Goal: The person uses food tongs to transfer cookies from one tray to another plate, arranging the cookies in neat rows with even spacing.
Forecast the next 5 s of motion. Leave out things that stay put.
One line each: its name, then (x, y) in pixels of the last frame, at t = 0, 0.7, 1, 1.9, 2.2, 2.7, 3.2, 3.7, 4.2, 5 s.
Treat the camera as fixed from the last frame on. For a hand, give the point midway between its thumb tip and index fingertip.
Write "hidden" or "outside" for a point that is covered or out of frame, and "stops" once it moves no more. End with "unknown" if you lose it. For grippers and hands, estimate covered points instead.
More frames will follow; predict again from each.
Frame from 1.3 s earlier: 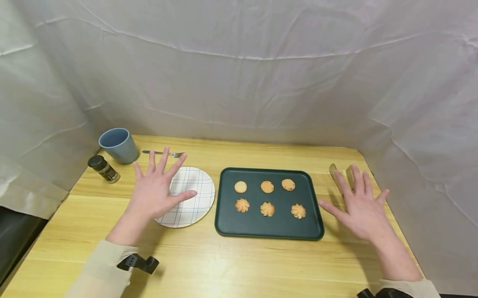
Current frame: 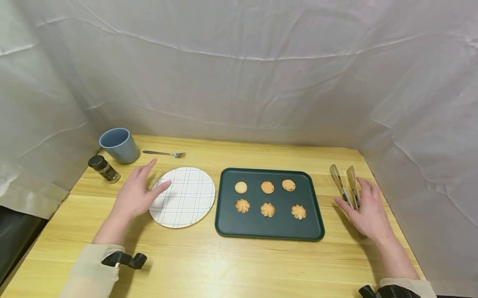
metal food tongs: (350, 192) (349, 192) (349, 192) (335, 180) (327, 180) (316, 182) (307, 188) (306, 188) (305, 189) (301, 186)
left hand: (163, 169) (159, 180) stops
right hand: (349, 187) (351, 189) (351, 193) (341, 183) (331, 185) (324, 186) (316, 190) (314, 193) (314, 194) (312, 189)

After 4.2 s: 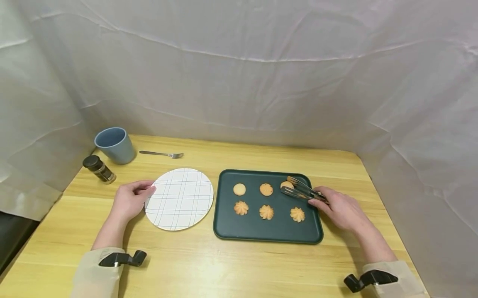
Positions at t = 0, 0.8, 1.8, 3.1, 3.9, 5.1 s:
metal food tongs: (305, 192) (302, 189) (275, 187) (240, 186) (221, 188) (222, 186)
round golden cookie with dark specks: (287, 187) (282, 184) (255, 185) (221, 186) (203, 188) (200, 189)
right hand: (312, 196) (310, 191) (283, 191) (247, 191) (227, 190) (230, 187)

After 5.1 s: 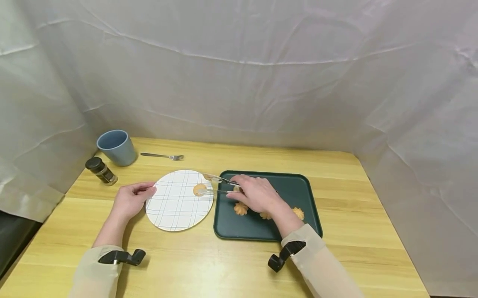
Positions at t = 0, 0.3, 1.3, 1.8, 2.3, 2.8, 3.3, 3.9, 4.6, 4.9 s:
metal food tongs: (223, 186) (226, 187) (261, 188) (279, 191) (285, 191) (285, 191) (285, 191) (280, 188) (266, 186) (257, 185)
round golden cookie: (266, 190) (266, 190) (266, 190) (266, 190) (266, 190) (265, 190) (265, 189) (259, 185) (245, 184) (237, 184)
right hand: (230, 187) (233, 189) (268, 192) (285, 194) (291, 193) (292, 194) (291, 195) (286, 192) (273, 190) (265, 189)

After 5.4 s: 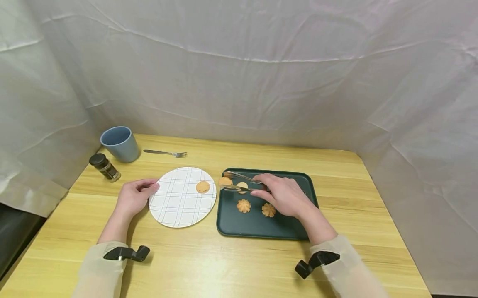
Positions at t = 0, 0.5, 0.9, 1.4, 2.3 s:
metal food tongs: (245, 183) (233, 184) (225, 185) (215, 184) (205, 185)
round golden cookie: (226, 182) (213, 184) (206, 184) (196, 185) (188, 186)
right hand: (254, 187) (241, 187) (233, 187) (223, 186) (212, 184)

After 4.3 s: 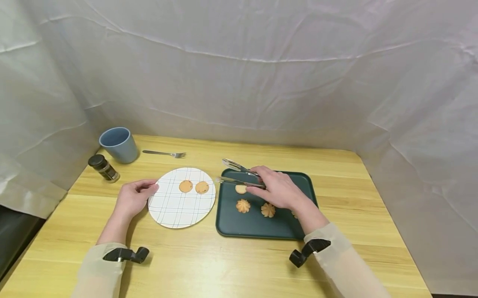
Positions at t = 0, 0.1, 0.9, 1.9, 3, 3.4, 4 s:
metal food tongs: (242, 176) (245, 176) (259, 181) (261, 187) (258, 184) (249, 180) (232, 178)
pale smooth round cookie: (241, 188) (241, 188) (241, 188) (241, 187) (240, 183) (230, 181) (214, 179)
right hand: (249, 180) (252, 179) (264, 185) (266, 190) (264, 187) (256, 183) (239, 182)

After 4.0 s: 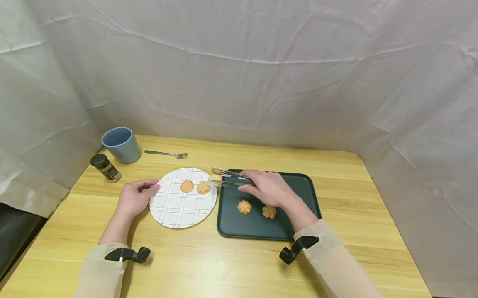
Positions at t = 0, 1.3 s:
metal food tongs: (233, 179) (199, 181)
pale smooth round cookie: (215, 180) (182, 182)
right hand: (240, 182) (207, 181)

